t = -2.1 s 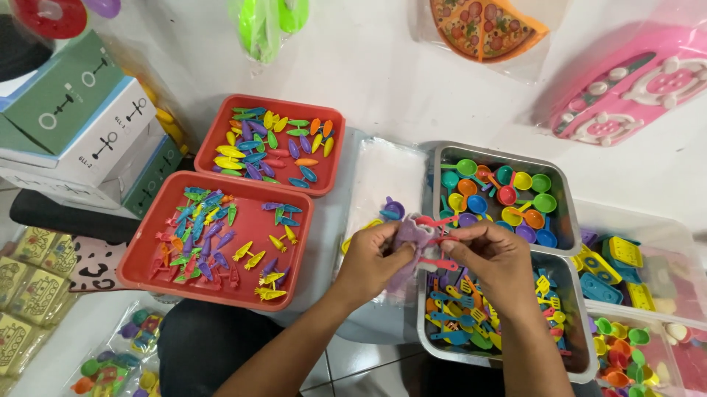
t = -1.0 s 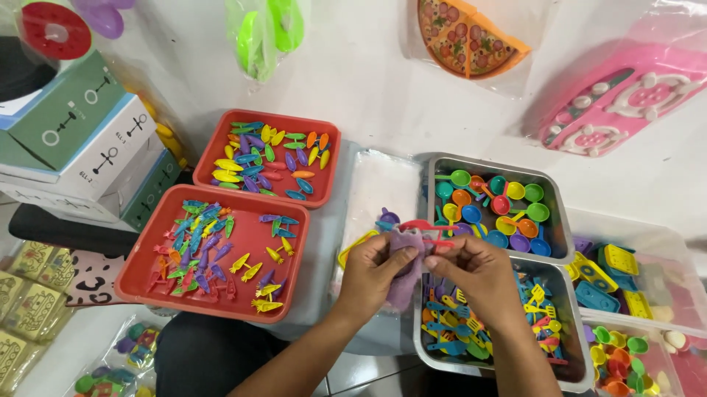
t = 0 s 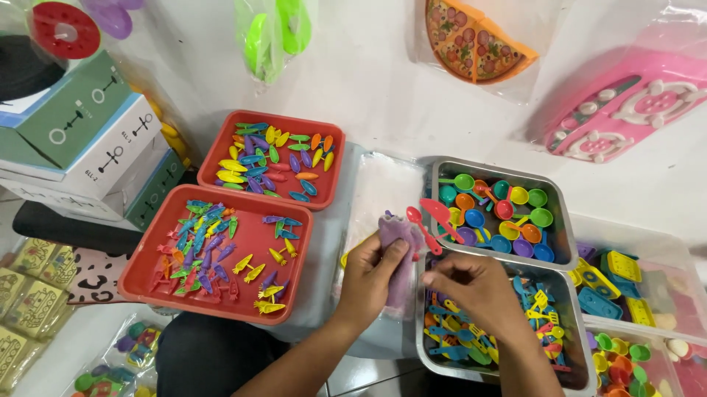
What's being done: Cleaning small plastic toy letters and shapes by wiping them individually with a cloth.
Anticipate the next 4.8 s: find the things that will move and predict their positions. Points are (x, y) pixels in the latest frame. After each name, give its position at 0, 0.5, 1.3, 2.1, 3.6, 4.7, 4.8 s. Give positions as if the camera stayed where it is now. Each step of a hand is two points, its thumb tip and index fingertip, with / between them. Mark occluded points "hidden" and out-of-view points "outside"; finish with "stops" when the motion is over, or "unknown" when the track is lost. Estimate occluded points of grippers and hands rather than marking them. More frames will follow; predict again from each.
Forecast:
purple cloth: (400, 256) (415, 271) (412, 275) (409, 271) (406, 268) (428, 269) (418, 269)
red toy utensil set: (434, 226) (447, 283) (440, 260) (442, 251) (439, 265) (451, 250) (445, 252)
left hand: (407, 246)/(413, 251) (427, 265)/(408, 277) (421, 259)/(408, 276) (421, 255)/(399, 271) (388, 247)/(401, 258) (418, 266)/(397, 277) (408, 262)/(395, 276)
right hand: (428, 272)/(428, 277) (453, 260)/(441, 249) (431, 253)/(435, 248) (448, 251)/(447, 238) (444, 265)/(446, 241) (445, 267)/(441, 244) (443, 268)/(437, 244)

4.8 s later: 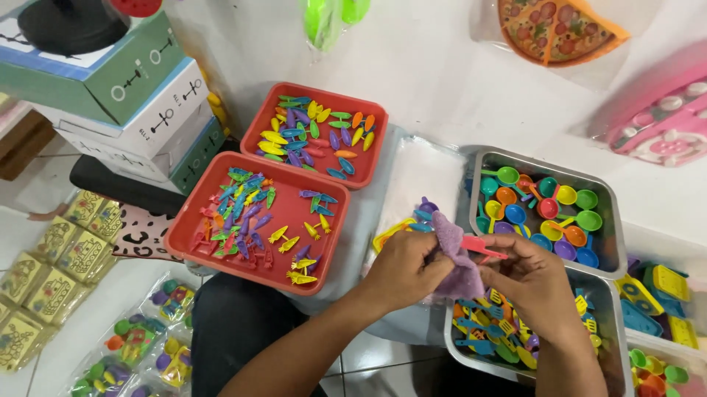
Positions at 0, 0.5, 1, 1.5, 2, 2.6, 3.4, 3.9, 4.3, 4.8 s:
purple cloth: (455, 262) (383, 185) (451, 239) (460, 255) (465, 261) (473, 281) (535, 233) (534, 241) (534, 234) (636, 231)
red toy utensil set: (482, 248) (438, 278) (437, 250) (435, 222) stops
small yellow toy piece: (283, 239) (283, 239) (283, 239) (283, 239) (283, 239) (283, 239) (283, 239) (283, 239) (283, 239) (277, 220)
left hand: (445, 254)/(429, 267) (381, 192)/(382, 192) (446, 254)/(450, 246) (468, 254)/(459, 242) (467, 250)/(433, 254) (459, 268)/(456, 256) (338, 152)/(337, 137) (336, 138)/(339, 137) (293, 241)/(293, 211) (277, 226)/(269, 222)
right hand: (479, 264)/(476, 239) (451, 281)/(449, 239) (476, 252)/(476, 233) (461, 276)/(469, 248) (480, 269)/(480, 250) (490, 271)/(478, 250) (559, 231)/(559, 220) (554, 234)/(552, 221) (553, 225)/(556, 219) (668, 226)/(681, 214)

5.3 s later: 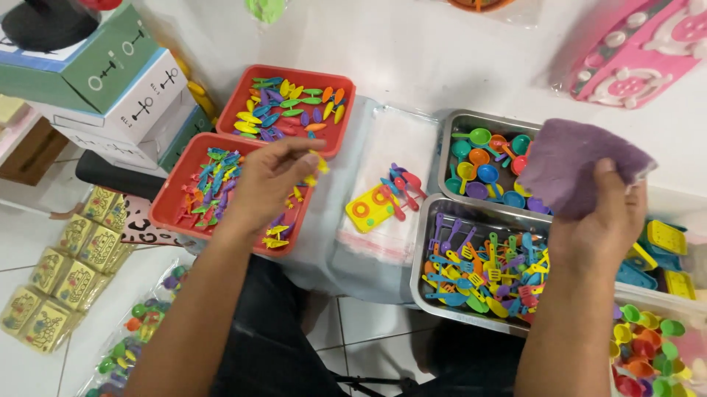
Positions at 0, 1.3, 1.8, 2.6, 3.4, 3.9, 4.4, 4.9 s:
purple cloth: (580, 168) (377, 209) (402, 230) (387, 209) (392, 224) (389, 226) (393, 209) (408, 215)
small yellow toy piece: (316, 170) (349, 210) (369, 211) (399, 213) (409, 219) (413, 222) (427, 201) (418, 205)
left hand: (318, 160)/(325, 144) (377, 208)/(371, 203) (389, 216)/(399, 195) (392, 206)/(385, 202) (388, 201)/(396, 204) (383, 199)/(391, 206) (374, 191)/(386, 196) (402, 214)/(410, 202)
right hand: (605, 165)/(618, 153) (398, 217)/(386, 198) (415, 222)/(414, 207) (403, 209)/(405, 184) (413, 221)/(410, 202) (412, 218)/(404, 205) (428, 211)/(425, 201) (407, 209)/(405, 202)

